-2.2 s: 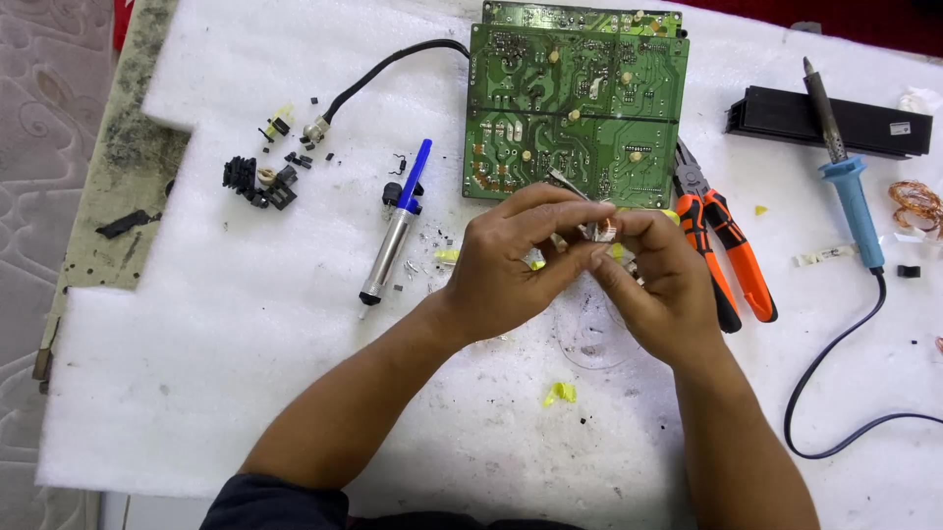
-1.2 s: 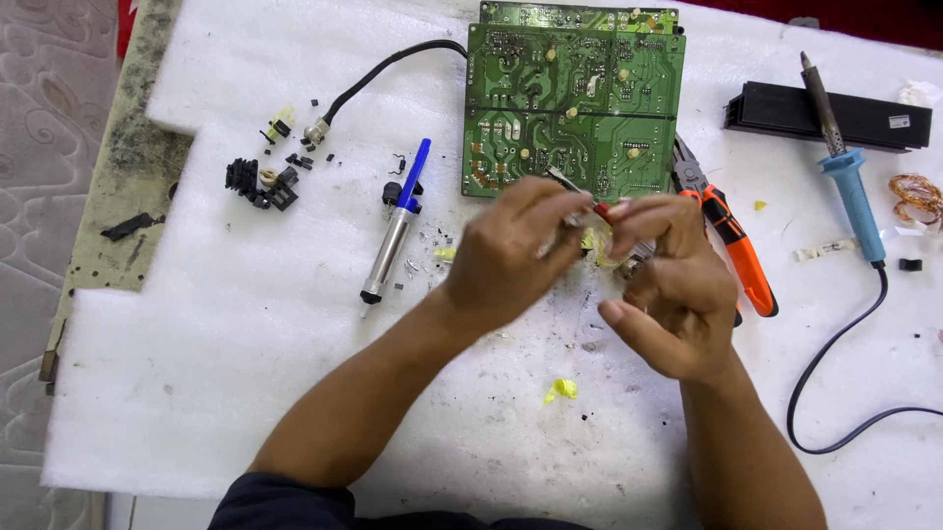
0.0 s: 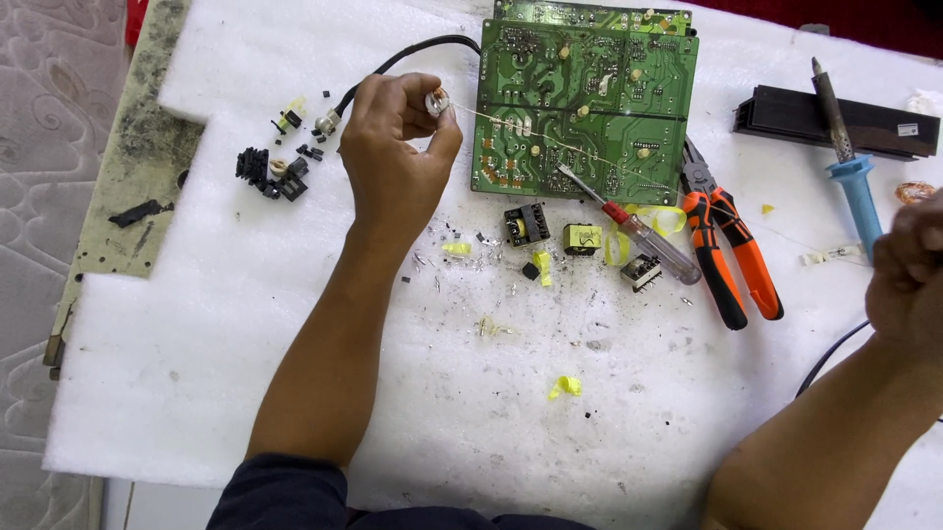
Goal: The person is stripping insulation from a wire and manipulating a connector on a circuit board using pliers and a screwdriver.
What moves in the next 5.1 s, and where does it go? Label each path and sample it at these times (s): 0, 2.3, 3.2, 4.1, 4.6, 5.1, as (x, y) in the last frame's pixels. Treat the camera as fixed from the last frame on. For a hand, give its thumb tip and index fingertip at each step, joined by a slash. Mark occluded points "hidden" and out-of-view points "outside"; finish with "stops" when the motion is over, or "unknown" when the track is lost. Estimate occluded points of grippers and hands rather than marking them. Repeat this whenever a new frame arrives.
small white ring coil with copper winding: (438, 102) (471, 136) (556, 186) (558, 186) (582, 212) (590, 220)
orange and black pliers: (718, 228) hidden (626, 223) (615, 231) (618, 244) (627, 255)
long strand of thin copper wire: (648, 180) (595, 248) (523, 294) (493, 301) (460, 307) (595, 303)
left hand: (444, 109)/(437, 85) (480, 140)/(472, 117) (574, 195)/(560, 172) (577, 198)/(558, 170) (602, 223)/(586, 196) (609, 232)/(591, 202)

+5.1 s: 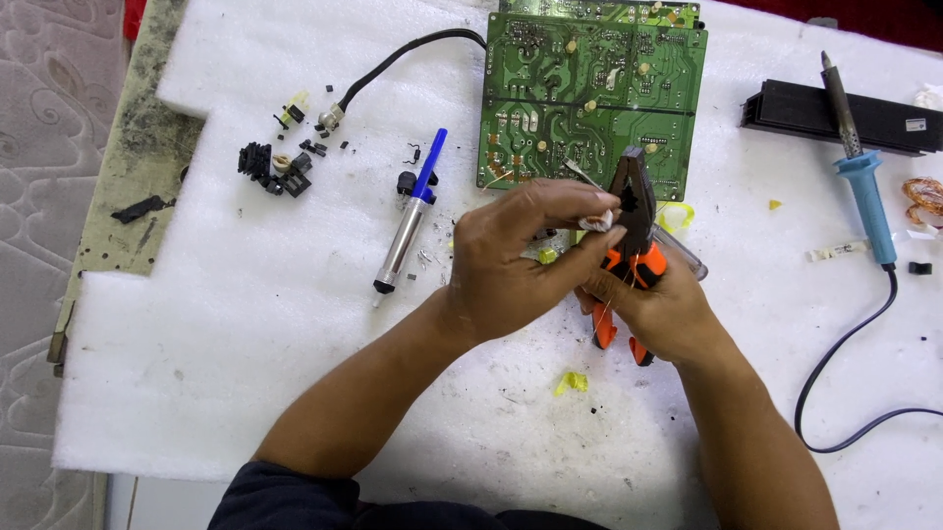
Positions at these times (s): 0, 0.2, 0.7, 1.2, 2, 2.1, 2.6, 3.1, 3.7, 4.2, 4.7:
small white ring coil with copper winding: (597, 221) (583, 206) (643, 275) (512, 158) (610, 224) stops
orange and black pliers: (634, 256) (625, 258) (657, 237) (755, 222) (747, 225) stops
long strand of thin copper wire: (607, 306) (606, 316) (703, 178) (808, 137) stops
left hand: (615, 233)/(599, 203) (608, 224)/(589, 194) (642, 289)/(651, 273) (530, 168)/(520, 146) (610, 244)/(614, 205) (614, 246)/(618, 209) (616, 241)/(627, 204) (623, 250)/(631, 202) (613, 238)/(630, 198) (621, 245)/(636, 214) (621, 244)/(629, 210)
right hand: (581, 270)/(588, 282) (573, 272)/(586, 289) (625, 255)/(616, 256) (733, 234)/(747, 227) (619, 254)/(627, 244) (630, 245)/(639, 238) (630, 241)/(638, 232) (630, 240)/(636, 234) (611, 257)/(622, 259) (628, 257)/(624, 292) (626, 241)/(628, 230)

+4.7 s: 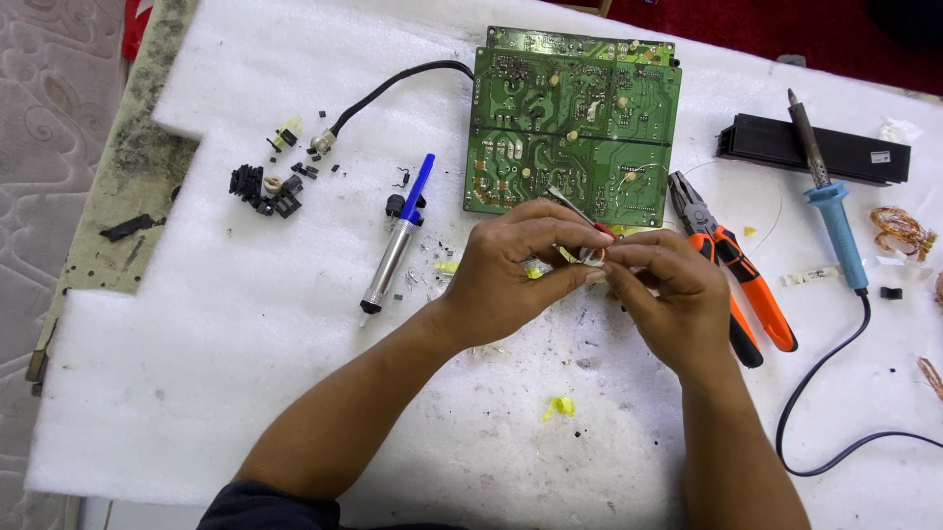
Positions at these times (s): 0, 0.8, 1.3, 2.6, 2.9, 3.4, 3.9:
small white ring coil with copper winding: (594, 256) (599, 266) (589, 256) (589, 243) (596, 256) (587, 256) (582, 239)
left hand: (600, 269)/(607, 237) (608, 272)/(616, 246) (593, 262)/(603, 242) (591, 258)/(593, 221) (600, 271)/(602, 236) (590, 261)/(598, 241) (584, 254)/(590, 220)
right hand: (608, 265)/(609, 255) (611, 264)/(609, 268) (593, 281)/(604, 283) (605, 270)/(602, 263) (610, 270)/(609, 259) (595, 281)/(602, 278) (597, 269)/(614, 251)

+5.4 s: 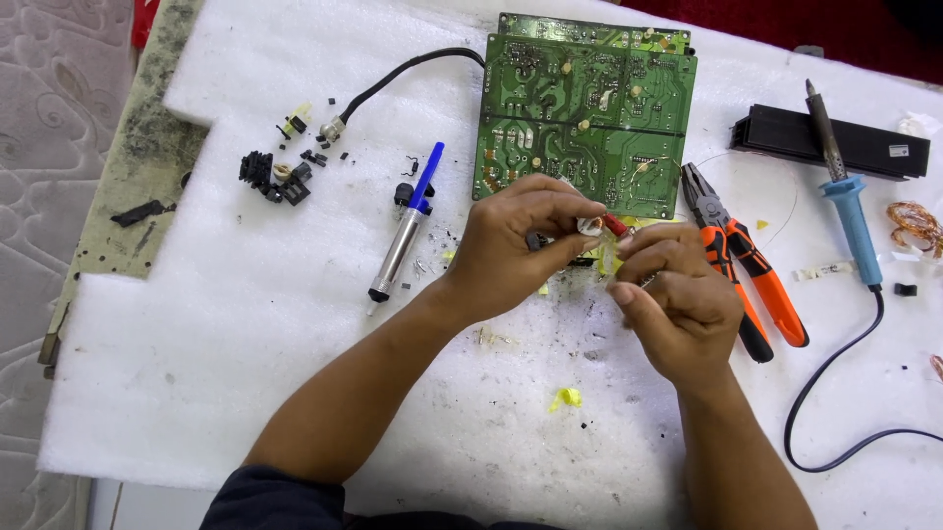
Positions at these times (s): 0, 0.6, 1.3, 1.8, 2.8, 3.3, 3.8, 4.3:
small white ring coil with copper winding: (589, 225) (607, 246) (596, 245) (576, 209) (601, 241) (565, 201) (575, 213) (589, 225)
left hand: (590, 237)/(598, 209) (608, 259)/(617, 225) (601, 249)/(610, 227) (576, 224)/(585, 193) (602, 253)/(612, 225) (567, 207)/(575, 189) (576, 220)/(586, 201) (589, 231)/(601, 206)
right hand: (606, 286)/(628, 320) (609, 258)/(617, 250) (602, 258)/(615, 241) (607, 258)/(632, 285) (611, 254)/(620, 247) (596, 285)/(632, 299) (591, 325)/(597, 333) (625, 246)/(616, 234)

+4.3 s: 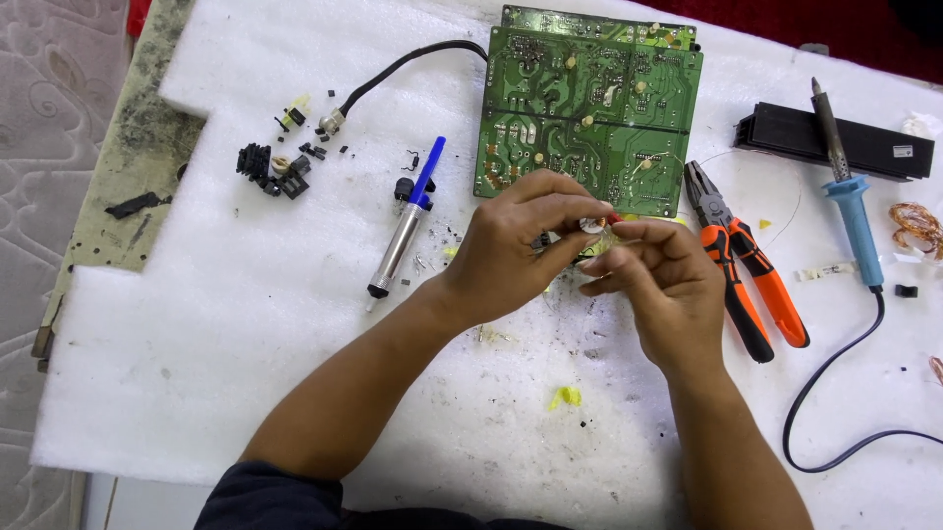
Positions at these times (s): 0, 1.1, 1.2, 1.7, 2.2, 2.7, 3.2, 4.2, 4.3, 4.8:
small white ring coil with copper winding: (592, 224) (610, 245) (608, 242) (610, 252) (620, 247) (612, 246) (613, 263) (609, 256) (605, 251) (597, 246)
left hand: (592, 229)/(605, 204) (615, 258)/(616, 224) (611, 253)/(615, 221) (609, 247)/(624, 234) (610, 252)/(630, 234) (606, 256)/(619, 230) (611, 277)/(621, 248) (608, 265)/(622, 242) (606, 259)/(619, 239) (593, 254)/(604, 232)
right hand: (628, 245)/(619, 233) (617, 260)/(618, 264) (613, 258)/(614, 258) (615, 256)/(612, 242) (619, 252)/(622, 233) (625, 260)/(622, 234) (628, 264)/(629, 249) (639, 271)/(644, 281) (635, 273)/(640, 282) (625, 262)/(629, 264)

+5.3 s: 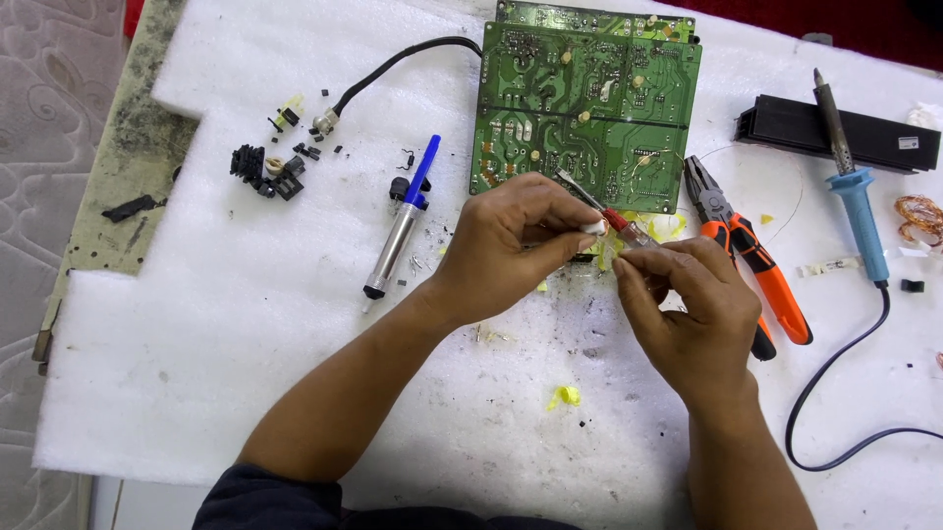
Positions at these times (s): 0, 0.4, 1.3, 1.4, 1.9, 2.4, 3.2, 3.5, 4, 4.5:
small white ring coil with copper winding: (594, 227) (606, 243) (593, 246) (590, 237) (602, 234) (612, 244) (609, 237) (606, 247) (593, 240) (604, 237)
left hand: (588, 237)/(598, 219) (600, 247)/(607, 226) (588, 254)/(596, 238) (585, 245)/(591, 229) (591, 243)/(600, 222) (606, 248)/(613, 227) (600, 246)/(610, 225) (603, 258)/(615, 237) (587, 243)/(598, 226) (599, 244)/(608, 225)
right hand: (621, 255)/(629, 256) (612, 264)/(623, 256) (626, 269)/(627, 272) (617, 271)/(619, 273) (616, 257)/(623, 258) (626, 251)/(632, 259) (646, 251)/(653, 232) (629, 258)/(630, 254) (628, 266)/(632, 275) (616, 265)/(616, 266)

